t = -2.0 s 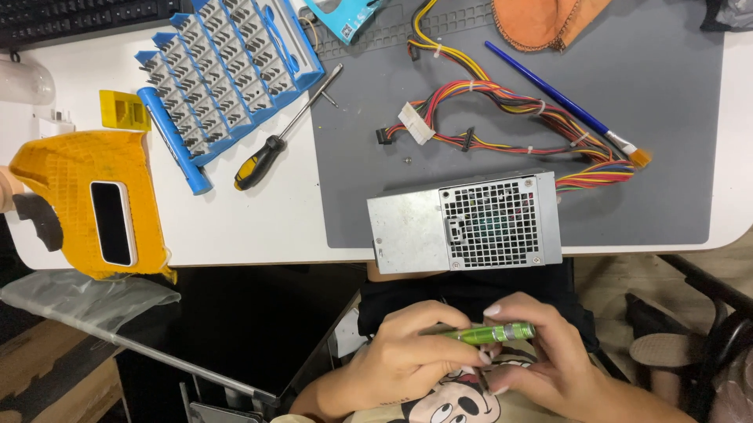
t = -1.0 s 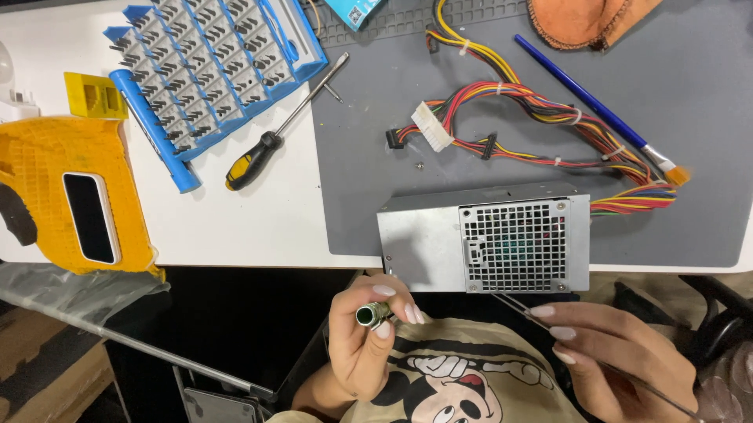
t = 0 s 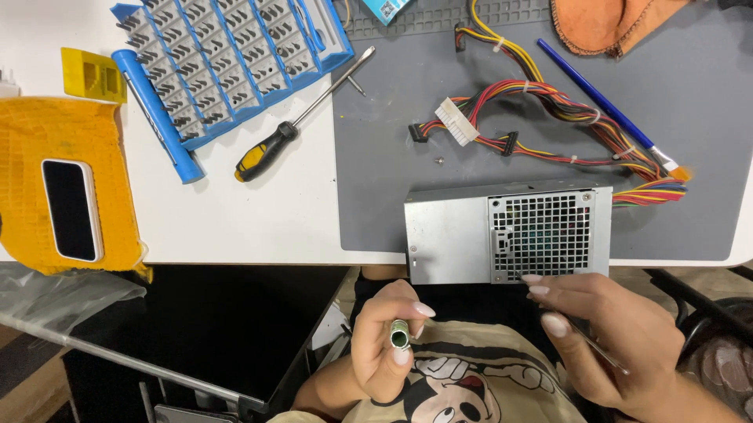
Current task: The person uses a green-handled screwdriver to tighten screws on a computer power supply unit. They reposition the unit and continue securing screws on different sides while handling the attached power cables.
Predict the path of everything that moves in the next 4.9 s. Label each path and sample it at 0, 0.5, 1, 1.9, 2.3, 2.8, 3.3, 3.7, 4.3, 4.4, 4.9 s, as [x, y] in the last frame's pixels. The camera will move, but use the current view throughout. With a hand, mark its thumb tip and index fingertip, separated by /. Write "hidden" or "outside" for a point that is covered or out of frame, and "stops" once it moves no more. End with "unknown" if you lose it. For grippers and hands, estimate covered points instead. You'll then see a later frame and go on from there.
green-handled screwdriver: [400, 334] [476, 340] [498, 335] [496, 332] [495, 331] [488, 345] [483, 346] [401, 361] [467, 321] [470, 331] [494, 318]
dark metal tweezers: [582, 335] [585, 334] [587, 310] [586, 304] [597, 298] [600, 308] [606, 301] [608, 304] stops
left hand: [405, 344]/[424, 314] [480, 347]/[466, 317] [479, 304]/[476, 314] [474, 304]/[482, 302] [475, 303]/[479, 305] [516, 305]/[475, 308] [508, 280]/[477, 301] [436, 387]/[424, 341] [450, 338]/[479, 325] [447, 340]/[485, 338] [479, 319]/[508, 330]
right hand: [558, 317]/[540, 298] [567, 328]/[535, 299] [619, 365]/[626, 351] [589, 308]/[548, 285] [610, 293]/[557, 289] [596, 307]/[546, 282] [605, 294]/[546, 285] [608, 295]/[549, 288] [596, 294]/[552, 287] [594, 292]/[552, 285] [597, 297]/[553, 290]

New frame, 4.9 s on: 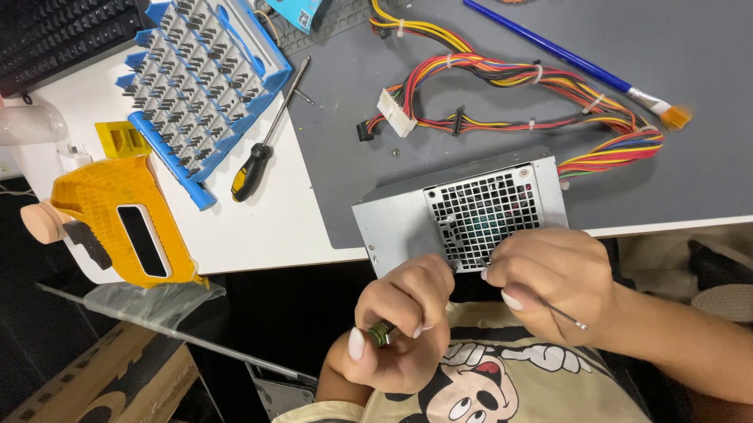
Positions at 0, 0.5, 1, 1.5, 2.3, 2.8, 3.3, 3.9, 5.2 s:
green-handled screwdriver: [388, 327] [416, 340] [428, 348] [422, 347] [390, 328] [418, 336] [402, 333] [434, 340] [415, 334]
left hand: [361, 331]/[414, 335] [395, 364]/[446, 348] [404, 385]/[466, 363] [409, 364]/[435, 363] [347, 334]/[404, 345] [421, 373]/[416, 374] [348, 363]/[411, 363] [435, 379]/[433, 378] [362, 368]/[434, 346]
right hand: [517, 293]/[499, 281] [516, 297]/[497, 282] [515, 295]/[497, 281] [516, 291]/[499, 280] [513, 279]/[498, 274] stops

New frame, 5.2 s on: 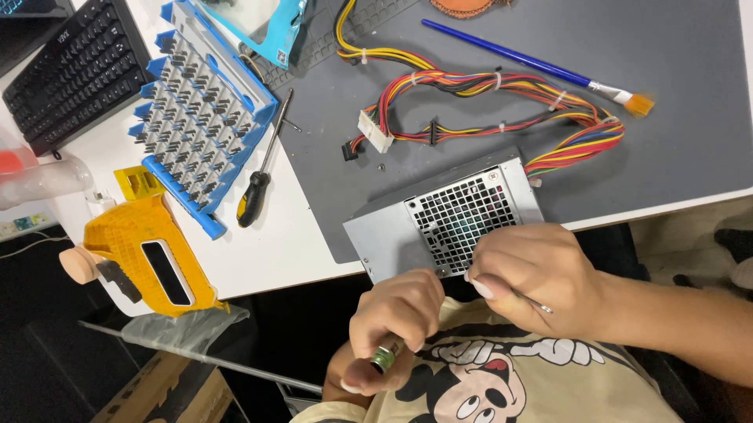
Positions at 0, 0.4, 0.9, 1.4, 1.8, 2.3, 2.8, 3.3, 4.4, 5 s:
green-handled screwdriver: [394, 337] [385, 347] [395, 351] [400, 344] [399, 340] [407, 361] [398, 347] [409, 340] [417, 365] [402, 344]
left hand: [342, 372]/[416, 347] [316, 408]/[396, 366] [347, 408]/[412, 361] [367, 366]/[420, 361] [381, 359]/[406, 361] [416, 417]/[420, 387] [356, 370]/[424, 365] [397, 365]/[414, 367] [386, 379]/[433, 372] [395, 370]/[400, 359]

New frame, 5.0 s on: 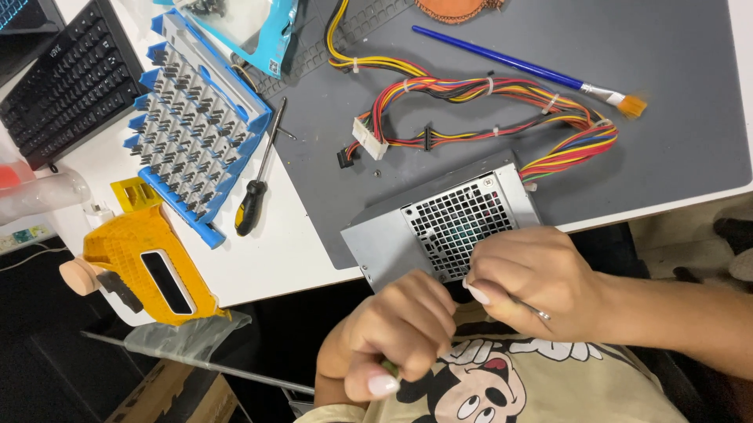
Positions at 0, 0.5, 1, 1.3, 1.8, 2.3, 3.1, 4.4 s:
green-handled screwdriver: [400, 352] [389, 355] [418, 355] [417, 366] [398, 357] [399, 353] [406, 356] [421, 368]
left hand: [392, 381]/[399, 366] [336, 384]/[408, 372] [394, 401]/[425, 387] [399, 403]/[424, 380] [359, 417]/[423, 371] [370, 412]/[426, 366] [381, 386]/[418, 367] [407, 409]/[422, 378]

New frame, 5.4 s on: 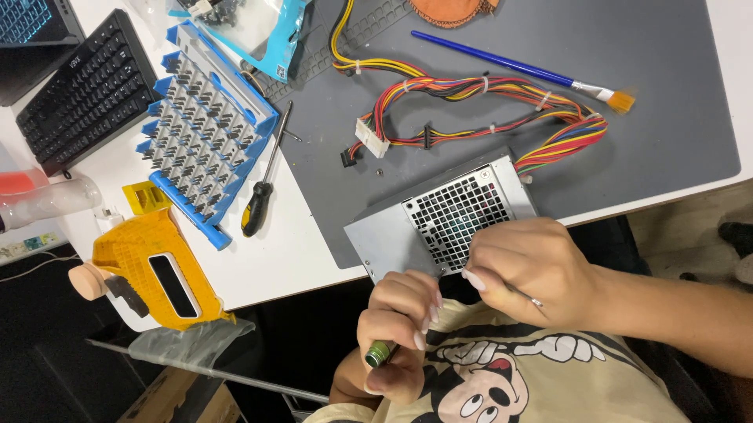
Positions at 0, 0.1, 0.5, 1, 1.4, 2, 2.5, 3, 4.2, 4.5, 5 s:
green-handled screwdriver: [389, 336] [388, 337] [402, 343] [403, 343] [413, 318] [402, 328] [414, 348] [427, 323] [373, 343] [380, 335] [349, 344]
dark metal tweezers: [507, 286] [506, 285] [505, 284] [515, 286] [513, 285] [513, 289] [512, 288] [515, 288] [515, 287] [515, 289] [548, 318]
left hand: [368, 384]/[419, 342] [366, 382]/[422, 336] [393, 377]/[426, 352] [370, 381]/[414, 361] [420, 333]/[427, 357] [404, 362]/[415, 360] [392, 380]/[423, 362] [446, 331]/[425, 366] [324, 389]/[376, 381] [334, 381]/[389, 364] [297, 395]/[355, 376]
right hand: [473, 268]/[488, 278] [473, 268]/[489, 278] [473, 267]/[490, 278] [483, 268]/[495, 279] [482, 269]/[481, 273] [482, 274]/[484, 275] [485, 271]/[485, 277] [487, 270]/[480, 277] [486, 270]/[485, 279] [486, 268]/[480, 275] [537, 316]/[501, 294]

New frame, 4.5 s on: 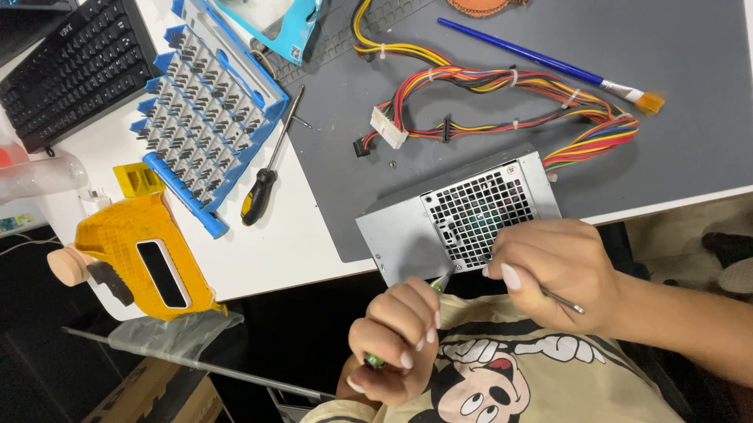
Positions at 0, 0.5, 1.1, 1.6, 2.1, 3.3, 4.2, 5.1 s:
green-handled screwdriver: [398, 333] [364, 340] [469, 349] [327, 276] [362, 300] [422, 291] [436, 315] [387, 351]
dark metal tweezers: [539, 289] [576, 318] [547, 352] [628, 272] [600, 291] [561, 137] [562, 190] [544, 142]
silver power supply unit with cables: [460, 219] [460, 219] [460, 219] [460, 219] [455, 251] [469, 208] [486, 202] [488, 204]
left hand: [351, 379]/[406, 362] [310, 392]/[370, 374] [497, 371]/[490, 329] [401, 304]/[331, 224] [428, 320]/[361, 258] [487, 298]/[414, 261] [495, 296]/[441, 265] [396, 359]/[422, 326]
right hand: [511, 266]/[499, 273] [568, 316]/[522, 293] [515, 355]/[512, 346] [568, 271]/[608, 293] [531, 286]/[587, 299] [519, 114]/[488, 106] [533, 170]/[541, 205] [566, 156]/[559, 115]

